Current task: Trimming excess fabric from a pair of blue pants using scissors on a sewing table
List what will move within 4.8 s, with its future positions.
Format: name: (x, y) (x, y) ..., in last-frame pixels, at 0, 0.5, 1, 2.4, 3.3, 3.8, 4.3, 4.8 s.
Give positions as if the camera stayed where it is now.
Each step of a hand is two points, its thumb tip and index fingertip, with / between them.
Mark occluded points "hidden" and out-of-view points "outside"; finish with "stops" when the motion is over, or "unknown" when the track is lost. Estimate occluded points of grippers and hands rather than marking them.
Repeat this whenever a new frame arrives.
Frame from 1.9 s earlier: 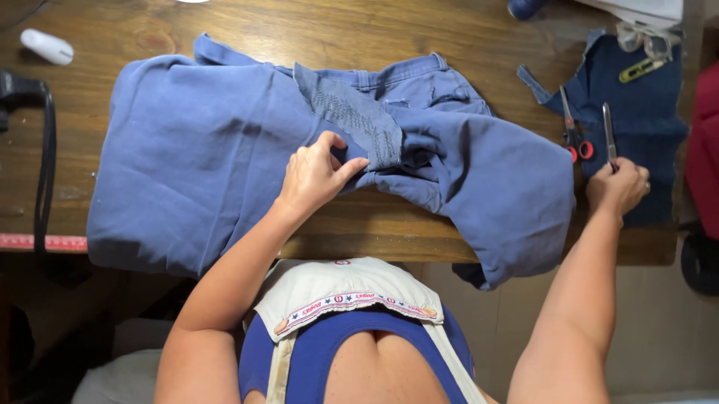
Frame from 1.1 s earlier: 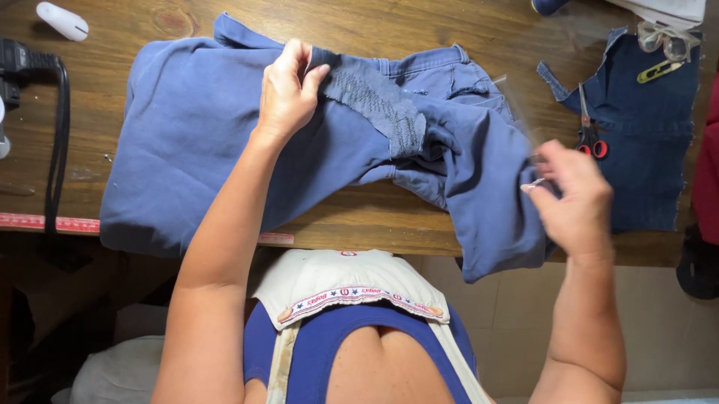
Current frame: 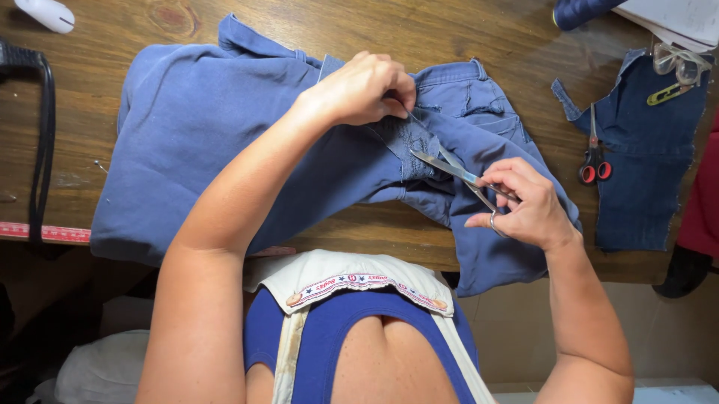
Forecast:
blue pants: (326, 157) (316, 158) (316, 160) (313, 163) (310, 162) (310, 162) (311, 165) (319, 166)
large silver scissors: (466, 176) (467, 177) (461, 177) (436, 154) (442, 157) (441, 153) (434, 152) (431, 153)
left hand: (401, 114)/(406, 109) (399, 111)/(397, 110) (411, 118)/(414, 121) (407, 112)/(412, 115) (411, 113)/(416, 115) (413, 111)/(418, 115) (400, 129)/(414, 120) (419, 115)/(422, 116)
right hand: (466, 226)/(480, 186) (471, 224)/(485, 189) (465, 221)/(480, 184) (442, 210)/(456, 161) (441, 211)/(463, 170) (445, 202)/(463, 163) (440, 199)/(464, 162) (434, 197)/(455, 161)

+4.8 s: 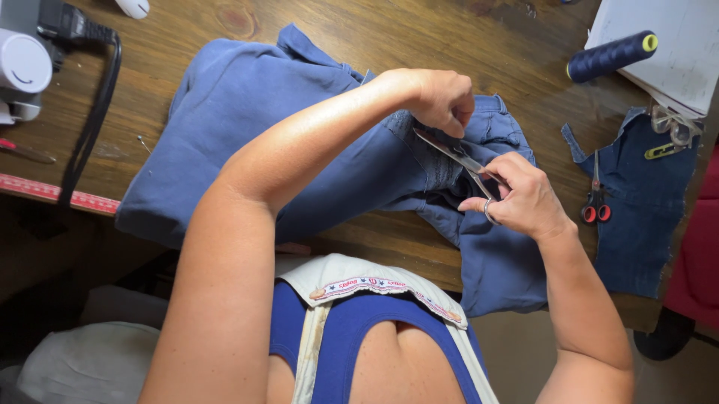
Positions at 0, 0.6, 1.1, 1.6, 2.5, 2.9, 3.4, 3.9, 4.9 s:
blue pants: (354, 168) (357, 169) (378, 171) (391, 182) (382, 181) (362, 171) (359, 167) (352, 167) (353, 163)
large silver scissors: (469, 164) (483, 166) (485, 158) (488, 161) (488, 161) (481, 162) (479, 163) (476, 157) (468, 148)
left hand: (455, 132)/(457, 133) (461, 129)/(459, 132) (473, 134)/(470, 127) (468, 128)/(466, 128) (472, 133)/(469, 127) (466, 134)/(463, 127) (463, 136)/(460, 126) (464, 136)/(459, 127) (437, 120)/(442, 114)
right hand: (460, 209)/(484, 178) (484, 211)/(506, 189) (491, 195)/(496, 176) (486, 193)/(499, 180) (485, 199)/(503, 185) (481, 209)/(491, 183) (483, 212)/(494, 188) (483, 205)/(490, 182) (475, 200)/(483, 173)

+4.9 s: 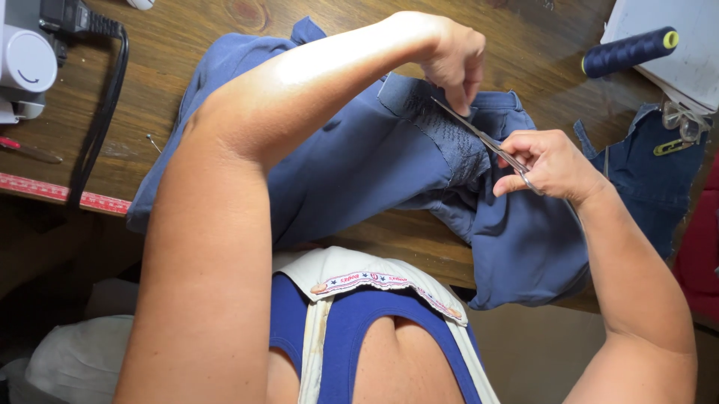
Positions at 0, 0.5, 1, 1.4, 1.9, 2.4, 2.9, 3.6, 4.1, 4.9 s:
blue pants: (371, 157) (370, 160) (370, 158) (373, 157) (372, 158) (375, 158) (375, 158) (358, 155) stops
large silver scissors: (489, 143) (488, 134) (483, 124) (480, 123) (482, 123) (479, 120) (479, 120) (462, 115) (456, 113) (448, 106)
left hand: (459, 114)/(464, 107) (467, 107)/(465, 105) (470, 107)/(464, 99) (471, 109)/(468, 99) (455, 95)/(457, 89) (464, 95)/(462, 86) (464, 95)/(462, 86) (430, 82)/(429, 83) stops
right hand: (495, 196)/(503, 168) (495, 185)/(505, 160) (491, 177)/(501, 151) (485, 174)/(495, 148) (492, 177)/(500, 151) (493, 174)/(501, 149) (489, 172)/(502, 150) (475, 170)/(482, 137) (466, 173)/(477, 129) (458, 163)/(478, 125)

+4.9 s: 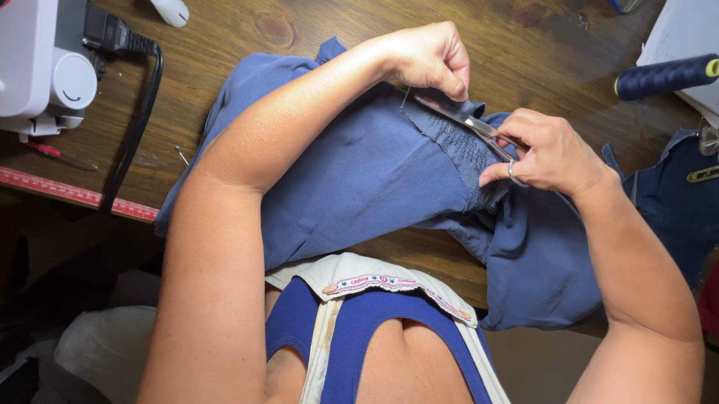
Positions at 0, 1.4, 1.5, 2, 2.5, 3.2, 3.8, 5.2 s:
blue pants: (382, 168) (384, 171) (385, 174) (381, 180) (399, 191) (409, 198) (412, 198) (376, 196)
large silver scissors: (476, 127) (472, 117) (472, 121) (494, 205) (378, 211) (389, 184) (390, 177) (512, 172)
long blue fabric scrap: hidden (441, 88) (441, 88) (513, 96) hidden hidden hidden hidden
square blue fabric scrap: hidden hidden hidden hidden (399, 120) (396, 138) (392, 138) hidden
left hand: (460, 100)/(462, 101) (437, 20)/(432, 55) (411, 51)/(415, 76) (407, 113)/(399, 118) (399, 114)/(390, 123) (391, 127)/(378, 136) (385, 131)/(372, 138) (452, 118)/(404, 130)
right hand: (483, 185)/(506, 148) (484, 175)/(505, 139) (480, 177)/(498, 141) (462, 249)/(462, 226) (367, 249)/(354, 232) (386, 220)/(360, 201) (382, 204)/(360, 194) (520, 224)/(536, 204)

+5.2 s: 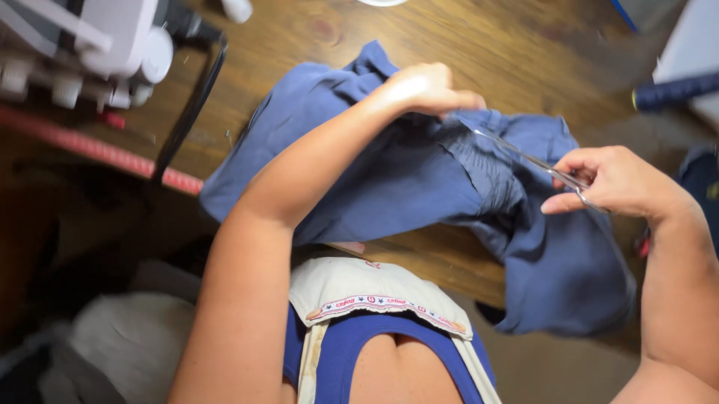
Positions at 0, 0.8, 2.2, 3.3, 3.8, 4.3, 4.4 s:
blue pants: (410, 180) (447, 250) (469, 243) (424, 185) (431, 184) (420, 175) (412, 177)
large silver scissors: (539, 164) (520, 122) (526, 123) (547, 196) (558, 162) (556, 237) (558, 229)
left hand: (486, 107)/(440, 119) (474, 228)/(483, 188) (497, 149)/(458, 154) (503, 185)/(498, 181) (504, 145)/(495, 153) (469, 185)/(466, 186) (468, 184)/(467, 183)
right hand: (546, 213)/(562, 195) (528, 164)/(530, 130) (522, 159)/(539, 142) (506, 209)/(519, 208) (515, 183)/(544, 178) (537, 279)/(548, 253) (530, 259)/(544, 239)

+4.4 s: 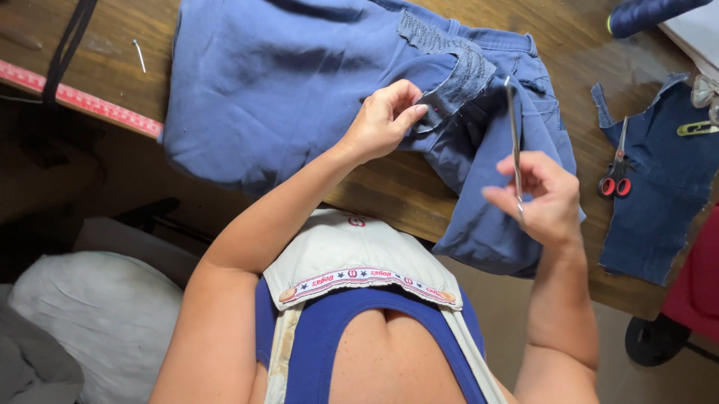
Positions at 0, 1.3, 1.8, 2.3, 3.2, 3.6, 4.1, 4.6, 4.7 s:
blue pants: (359, 101) (346, 78) (348, 81) (371, 77) (360, 88) (358, 91) (367, 90) (389, 92) (398, 87)
large silver scissors: (516, 155) outside outside outside (464, 131) (455, 150) (443, 147) (425, 174) (423, 168)
left hand: (421, 109)/(420, 107) (435, 113)/(433, 111) (443, 108)/(442, 105) (437, 104)/(440, 109) (435, 123)/(428, 129) (427, 132)/(419, 136) (425, 146)/(417, 150) (412, 157)/(395, 154) (416, 143)/(411, 126)
right hand: (485, 191)/(501, 168) outside unknown

